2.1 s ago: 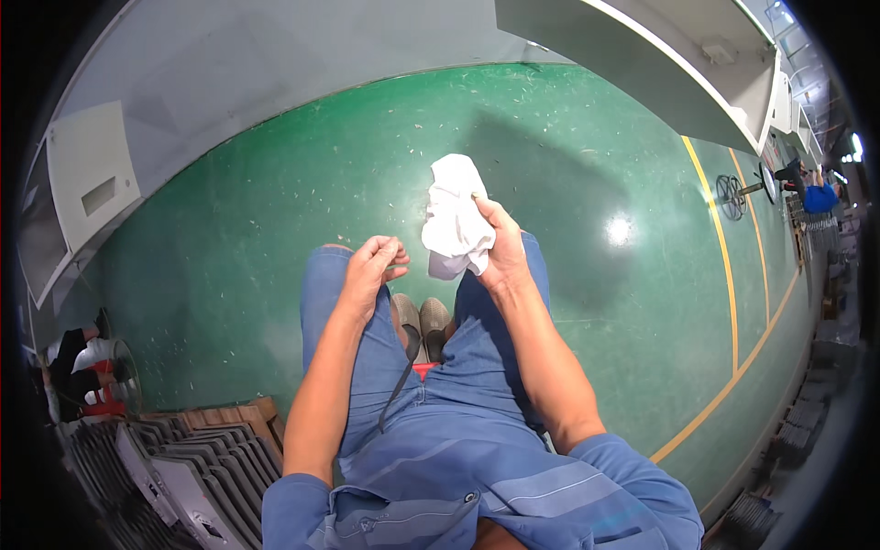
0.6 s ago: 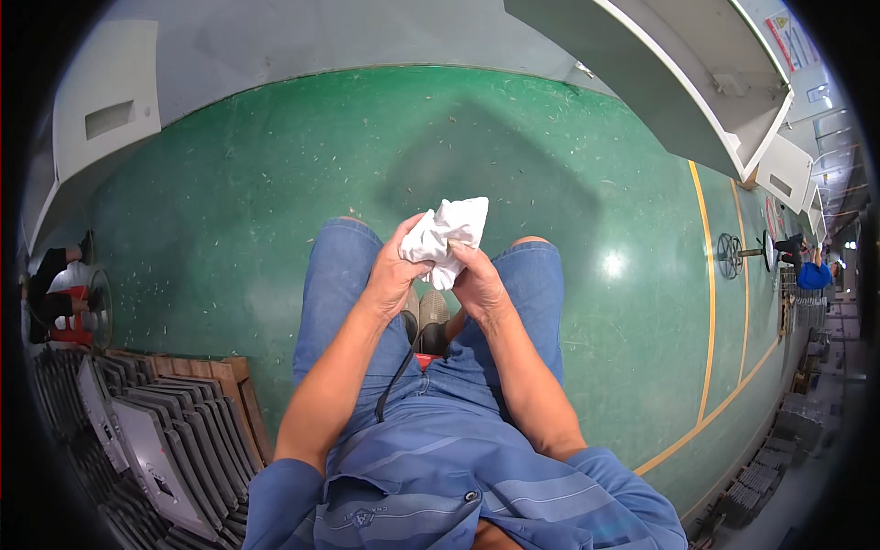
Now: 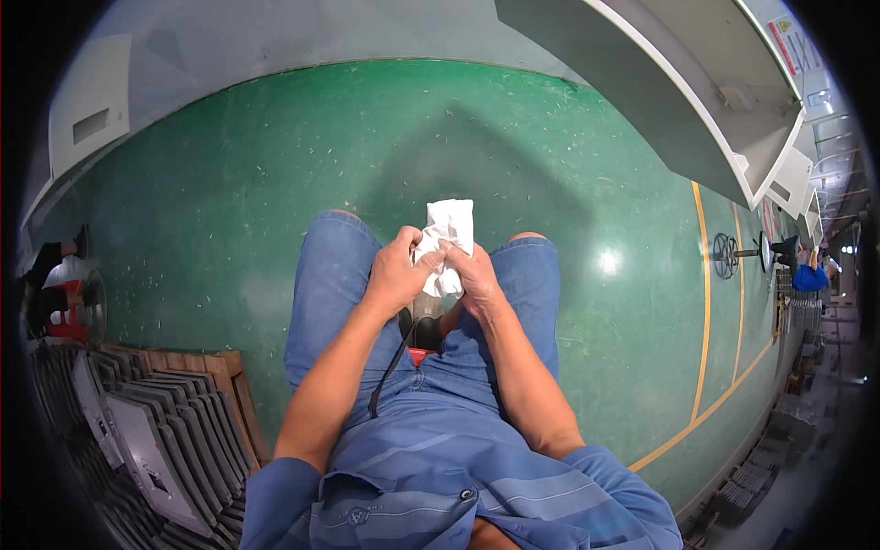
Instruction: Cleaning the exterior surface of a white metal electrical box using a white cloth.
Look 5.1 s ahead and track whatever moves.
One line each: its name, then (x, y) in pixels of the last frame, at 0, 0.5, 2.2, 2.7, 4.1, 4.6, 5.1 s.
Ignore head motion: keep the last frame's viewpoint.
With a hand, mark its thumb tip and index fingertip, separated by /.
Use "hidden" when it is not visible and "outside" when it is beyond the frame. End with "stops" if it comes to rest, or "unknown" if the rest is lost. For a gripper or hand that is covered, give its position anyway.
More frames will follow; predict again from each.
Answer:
white cloth: (445, 245) (428, 240) (465, 271) (683, 231) (613, 150) (648, 115) (603, 106)
white metal electrical box: (681, 89) (681, 89) (681, 89) (715, 81) (666, 55) (690, 64) (679, 60)
left hand: (441, 252)/(421, 241) (403, 228)/(412, 241) (453, 274)/(452, 258) (727, 142)/(693, 120) (697, 110)/(631, 95) (711, 128)/(650, 120) (712, 135)/(644, 120)
right hand: (446, 244)/(435, 235) (437, 251)/(427, 235) (477, 285)/(467, 256) (692, 259)/(677, 224) (620, 156)/(602, 146) (654, 121)/(640, 116) (604, 110)/(590, 113)

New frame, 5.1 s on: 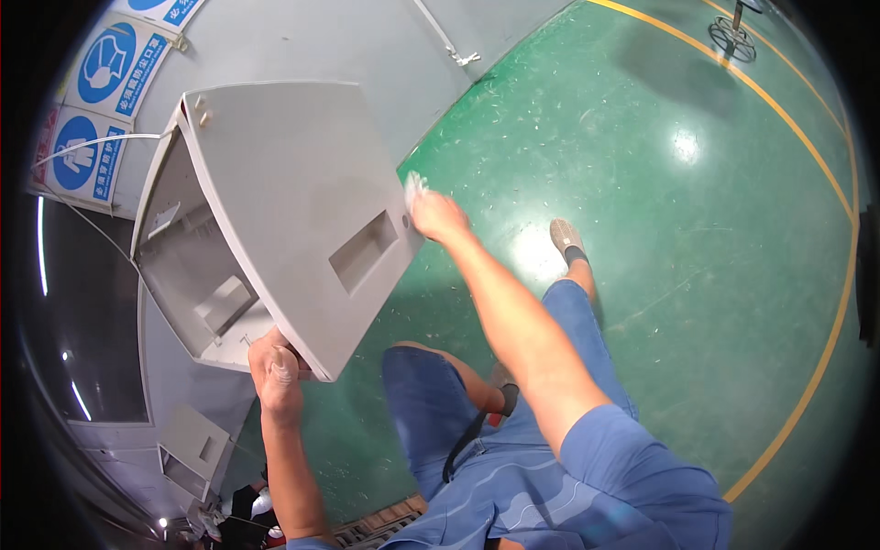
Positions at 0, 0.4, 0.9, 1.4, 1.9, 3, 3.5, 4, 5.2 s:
white cloth: (415, 190) (272, 152) (395, 201) (353, 208) (392, 236) (305, 248) (260, 215) (385, 239) (398, 262)
white metal electrical box: (268, 231) (251, 241) (254, 219) (253, 234) (256, 232) (246, 230) (234, 240) (236, 244) (222, 258)
left hand: (271, 355)/(311, 329) (276, 324)/(307, 314) (267, 278)/(288, 273) (266, 288)/(288, 277) (261, 283)/(276, 289) (242, 258)/(277, 250) (220, 269)/(265, 250) (220, 283)/(258, 263) (231, 233)/(248, 248)
right hand: (414, 200)/(419, 205) (297, 172)/(305, 155) (408, 181)/(404, 184) (370, 211)/(368, 207) (377, 204)/(372, 226) (325, 270)/(307, 246) (283, 228)/(274, 191) (385, 224)/(394, 223) (405, 246)/(400, 264)

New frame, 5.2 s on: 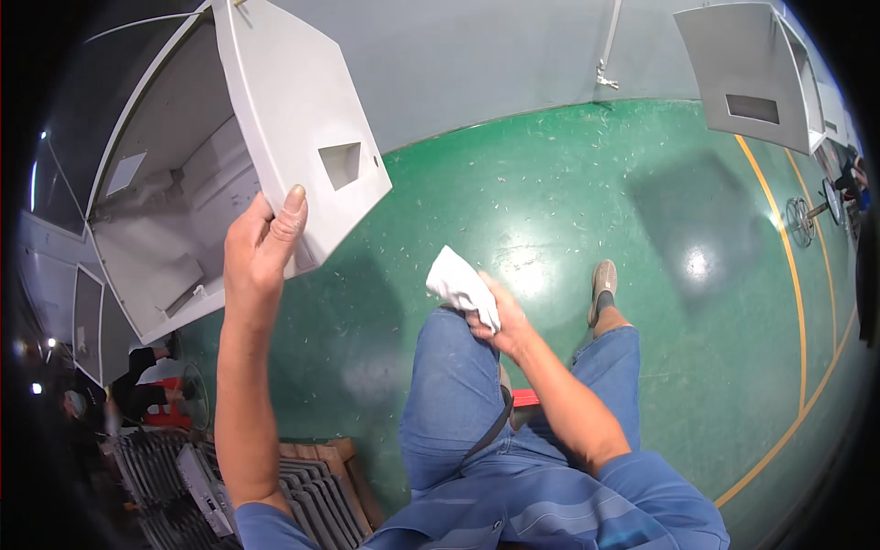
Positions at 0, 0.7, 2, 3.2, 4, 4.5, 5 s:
white cloth: (463, 287) (296, 73) (438, 264) (532, 297) (614, 338) (663, 208) (664, 152)
white metal electrical box: (234, 168) (209, 136) (223, 97) (198, 169) stops
white metal electrical box: (752, 76) (752, 76) (752, 76) (752, 76) (752, 76) (788, 116) (815, 141)
left hand: (295, 186)/(305, 210) (265, 262)/(288, 235) (271, 159)/(274, 170) (491, 328)/(485, 312) (735, 118)/(721, 99) (724, 103)/(708, 85) (763, 151)/(746, 131)
right hand: (481, 275)/(465, 292) (294, 91)/(298, 85) (448, 247)/(444, 265) (539, 307)/(530, 295) (627, 335)/(612, 333) (673, 222)/(671, 201) (657, 179)/(660, 147)

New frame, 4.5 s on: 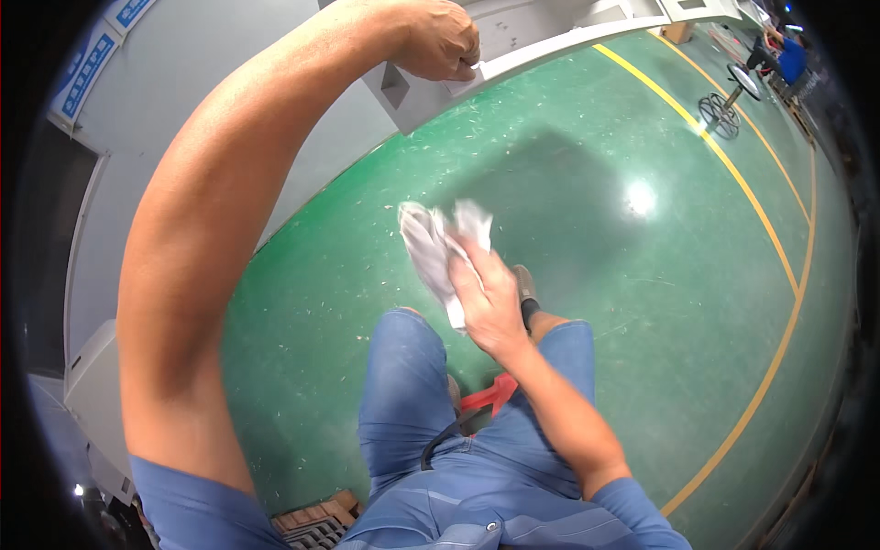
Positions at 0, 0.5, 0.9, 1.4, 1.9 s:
white cloth: (443, 252) (441, 173) (501, 156) (523, 188) (541, 171)
white metal electrical box: (502, 41) (486, 78) (455, 101) (421, 119) (450, 108)
left hand: (470, 74)/(443, 66) (534, 107)/(499, 97) (556, 129)/(535, 107) (601, 156)/(559, 129) (577, 146)/(551, 130)
right hand: (461, 261)/(456, 234) (448, 206)/(430, 173) (521, 197)/(511, 167) (502, 236)/(500, 205) (503, 206)/(527, 158)

